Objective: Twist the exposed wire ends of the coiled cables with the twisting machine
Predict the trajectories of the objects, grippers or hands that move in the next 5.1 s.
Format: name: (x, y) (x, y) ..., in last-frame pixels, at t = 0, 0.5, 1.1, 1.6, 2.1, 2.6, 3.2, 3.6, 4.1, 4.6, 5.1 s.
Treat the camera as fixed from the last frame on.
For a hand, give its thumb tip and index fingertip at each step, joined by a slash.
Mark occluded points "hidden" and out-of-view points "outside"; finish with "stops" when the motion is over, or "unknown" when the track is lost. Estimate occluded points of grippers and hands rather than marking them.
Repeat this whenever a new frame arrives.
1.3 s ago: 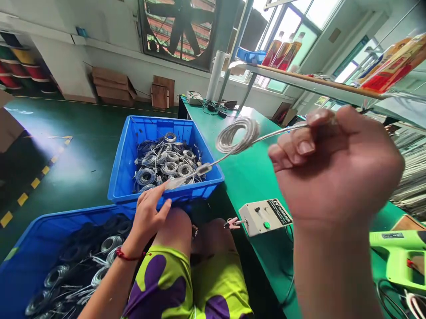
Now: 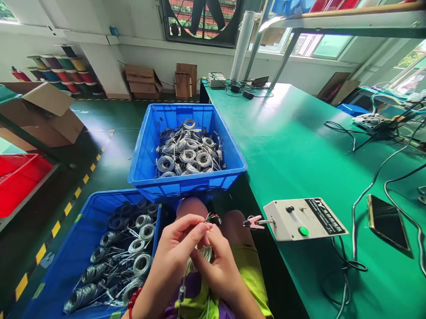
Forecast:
coiled silver cable: (202, 257) (179, 264) (181, 262) (187, 257) (187, 257) (186, 256) (183, 257) (183, 258) (184, 260) (182, 259) (180, 254)
left hand: (208, 224)/(210, 232) (192, 204)/(191, 209) (225, 227)/(221, 237) (225, 226)/(222, 238) (222, 227)/(223, 239) (223, 228)/(223, 240) (220, 231)/(220, 242) (219, 232)/(217, 242) (223, 232)/(220, 241) stops
right hand: (187, 250)/(191, 251) (180, 254)/(179, 249) (227, 237)/(220, 237) (224, 226)/(219, 226) (227, 226)/(221, 229) (229, 230)/(227, 235) (231, 232)/(225, 230) (223, 232)/(222, 235) (226, 231)/(224, 236) (230, 230)/(222, 234) (220, 233)/(219, 234)

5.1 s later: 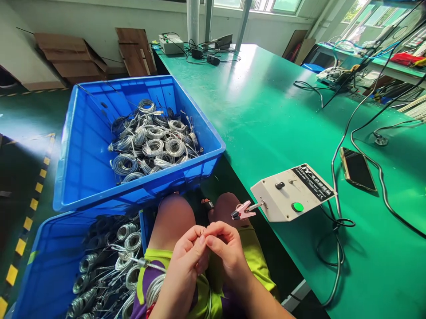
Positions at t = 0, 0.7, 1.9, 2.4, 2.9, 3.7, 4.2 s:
coiled silver cable: (156, 289) (158, 287) (175, 273) (182, 269) (191, 283) (201, 273) (200, 274)
left hand: (210, 232)/(210, 243) (212, 231)/(207, 247) (225, 226)/(227, 235) (228, 228)/(226, 231) (223, 221)/(225, 223) (228, 216)/(230, 219) (227, 218)/(229, 220)
right hand: (206, 238)/(205, 238) (214, 234)/(214, 237) (230, 226)/(225, 223) (231, 224)/(227, 224) (259, 208)/(239, 196) (256, 207)/(244, 207) (256, 207)/(243, 206)

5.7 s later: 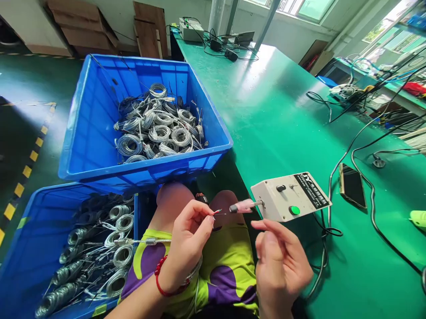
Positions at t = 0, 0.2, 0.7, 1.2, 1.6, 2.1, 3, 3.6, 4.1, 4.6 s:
coiled silver cable: (192, 269) (181, 276) (178, 274) (178, 271) (186, 275) (204, 253) (198, 258) (194, 261) (185, 268) (184, 275)
pink twisting machine clip: (242, 207) (242, 207) (242, 207) (242, 207) (242, 207) (242, 207) (231, 210) stops
left hand: (214, 213)/(213, 219) (209, 223)/(211, 226) (219, 241)/(225, 244) (219, 237)/(222, 240) (220, 224)/(219, 229) (222, 212)/(221, 216) (216, 210)/(214, 217) (219, 211)/(218, 216) (218, 213)/(216, 217) (209, 214)/(208, 219)
right hand: (265, 230)/(261, 221) (226, 230)/(222, 224) (224, 227)/(220, 233) (223, 236)/(223, 235) (237, 219)/(224, 231) (254, 206)/(243, 199) (242, 208)/(234, 204) (242, 207)/(233, 203) (289, 251)/(272, 228) (257, 237)/(252, 228)

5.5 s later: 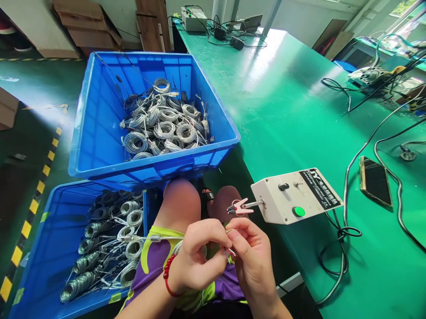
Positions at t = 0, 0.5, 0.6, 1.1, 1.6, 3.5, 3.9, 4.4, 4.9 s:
coiled silver cable: (178, 257) (179, 264) (183, 266) (191, 266) (195, 260) (201, 259) (186, 269) (188, 268) (192, 267)
left hand: (229, 248)/(230, 252) (223, 233)/(224, 237) (221, 227)/(221, 232) (220, 217)/(218, 222) (221, 211)/(220, 216) (215, 214)/(217, 218) (219, 229)/(221, 230) (221, 240)/(221, 244) (216, 230)/(217, 233)
right hand: (227, 228)/(226, 231) (247, 206)/(231, 215) (248, 204)/(234, 210) (251, 207)/(239, 197) (250, 207)/(239, 200) (263, 239)/(258, 229) (221, 228)/(218, 226) (222, 226)/(218, 230) (232, 222)/(219, 223)

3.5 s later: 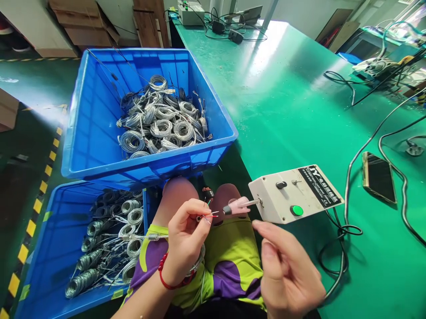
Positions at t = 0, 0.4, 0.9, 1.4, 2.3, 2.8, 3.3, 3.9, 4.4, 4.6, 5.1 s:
coiled silver cable: (195, 260) (179, 271) (182, 269) (186, 268) (197, 250) (197, 252) (193, 257) (194, 263) (194, 261) (195, 258) (192, 257)
left hand: (210, 214)/(212, 218) (213, 229)/(215, 231) (215, 240)/(216, 245) (210, 231)/(212, 234) (217, 210)/(220, 211) (219, 212)/(223, 211) (218, 215)/(224, 214) (218, 214)/(222, 216) (208, 217)/(210, 220) (206, 219)/(207, 219) (203, 216)/(198, 215)
right hand: (259, 239)/(254, 229) (216, 228)/(213, 226) (217, 226)/(213, 230) (227, 222)/(215, 223) (248, 204)/(233, 200) (247, 204)/(232, 199) (251, 211)/(226, 212) (275, 227)/(283, 221) (251, 255)/(246, 255) (214, 238)/(208, 231) (206, 222)/(198, 221)

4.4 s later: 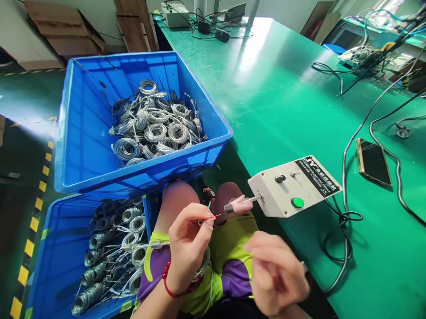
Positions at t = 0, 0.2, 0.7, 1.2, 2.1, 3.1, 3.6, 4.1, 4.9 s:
coiled silver cable: (200, 264) (200, 262) (197, 260) (190, 274) (190, 270) (196, 259) (195, 261) (196, 257) (79, 298)
left hand: (210, 218)/(212, 220) (209, 220)/(209, 220) (205, 217)/(200, 217) (214, 225)/(213, 227) (206, 225)/(206, 225) (197, 231)/(192, 231) (194, 228)/(191, 227) (215, 258)/(182, 217) (93, 278)/(75, 286)
right hand: (257, 252)/(251, 253) (218, 239)/(211, 232) (209, 223)/(201, 223) (212, 226)/(207, 231) (213, 226)/(205, 218) (196, 219)/(191, 215) (212, 223)/(206, 209) (194, 249)/(191, 239) (105, 311)/(102, 310)

